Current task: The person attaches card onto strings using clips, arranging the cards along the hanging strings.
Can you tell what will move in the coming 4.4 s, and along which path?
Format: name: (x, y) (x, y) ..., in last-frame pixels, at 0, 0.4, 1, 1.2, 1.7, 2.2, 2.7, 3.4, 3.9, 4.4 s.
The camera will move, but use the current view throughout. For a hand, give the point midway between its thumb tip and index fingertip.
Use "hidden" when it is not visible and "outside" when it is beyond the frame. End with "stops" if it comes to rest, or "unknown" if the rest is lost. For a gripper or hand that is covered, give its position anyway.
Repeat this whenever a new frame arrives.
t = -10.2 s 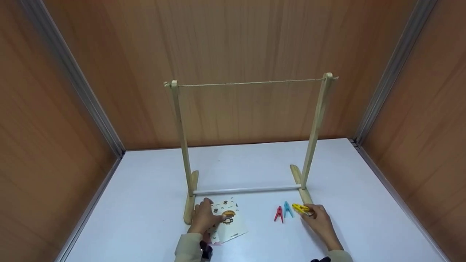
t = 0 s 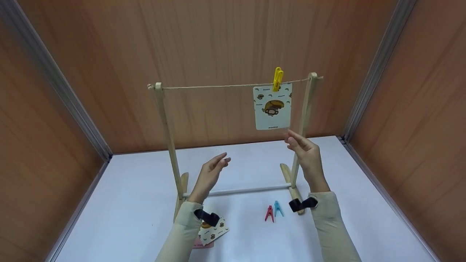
left hand: (222, 157) (212, 176) (201, 194) (200, 198) (197, 202) (198, 205) (200, 208) (198, 208) (197, 212) (202, 216)
right hand: (286, 135) (284, 153) (283, 174) (282, 180) (279, 195) (278, 205) (275, 210) stops

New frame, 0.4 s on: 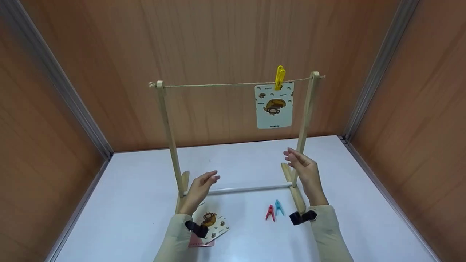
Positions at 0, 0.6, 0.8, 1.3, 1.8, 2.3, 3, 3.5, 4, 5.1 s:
left hand: (212, 175) (201, 192) (200, 196) (197, 201) (198, 204) (201, 207) (199, 206) (198, 210) (202, 214) (201, 214)
right hand: (285, 152) (283, 173) (283, 179) (280, 194) (279, 204) (276, 209) (273, 210) (272, 211) (275, 210) (277, 210)

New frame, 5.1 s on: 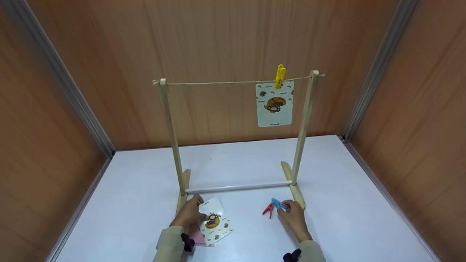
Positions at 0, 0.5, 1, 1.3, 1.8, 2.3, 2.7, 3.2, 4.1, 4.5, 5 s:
blue clothespin: (279, 204) (279, 204) (279, 203) (279, 203) (279, 201) (280, 201) (280, 201) (280, 201) (280, 192) (275, 187) (272, 177)
white monkey card: (214, 221) (215, 222) (215, 223) (216, 224) (217, 222) (217, 222) (218, 222) (220, 217) (226, 203) (228, 195) (230, 185)
left hand: (202, 211) (202, 208) (203, 206) (204, 205) (203, 205) (203, 203) (204, 203) (207, 199) (211, 187) (212, 180) (214, 171)
right hand: (277, 208) (277, 206) (278, 204) (279, 204) (279, 203) (281, 200) (280, 200) (281, 199) (278, 191) (275, 184) (273, 173)

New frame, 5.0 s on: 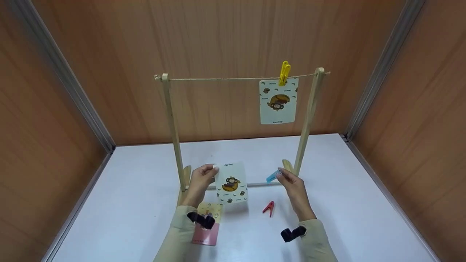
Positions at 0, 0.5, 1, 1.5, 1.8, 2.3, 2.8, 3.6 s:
blue clothespin: (274, 175) (275, 165) (270, 154) (268, 145) (266, 138) (263, 127) (260, 115) (260, 98)
white monkey card: (231, 183) (233, 175) (235, 165) (238, 153) (239, 149) (242, 142) (243, 133) (247, 120)
left hand: (215, 168) (217, 161) (218, 150) (221, 140) (222, 134) (226, 126) (227, 116) (229, 103)
right hand: (275, 171) (275, 160) (272, 149) (270, 140) (268, 133) (266, 121) (263, 109) (263, 93)

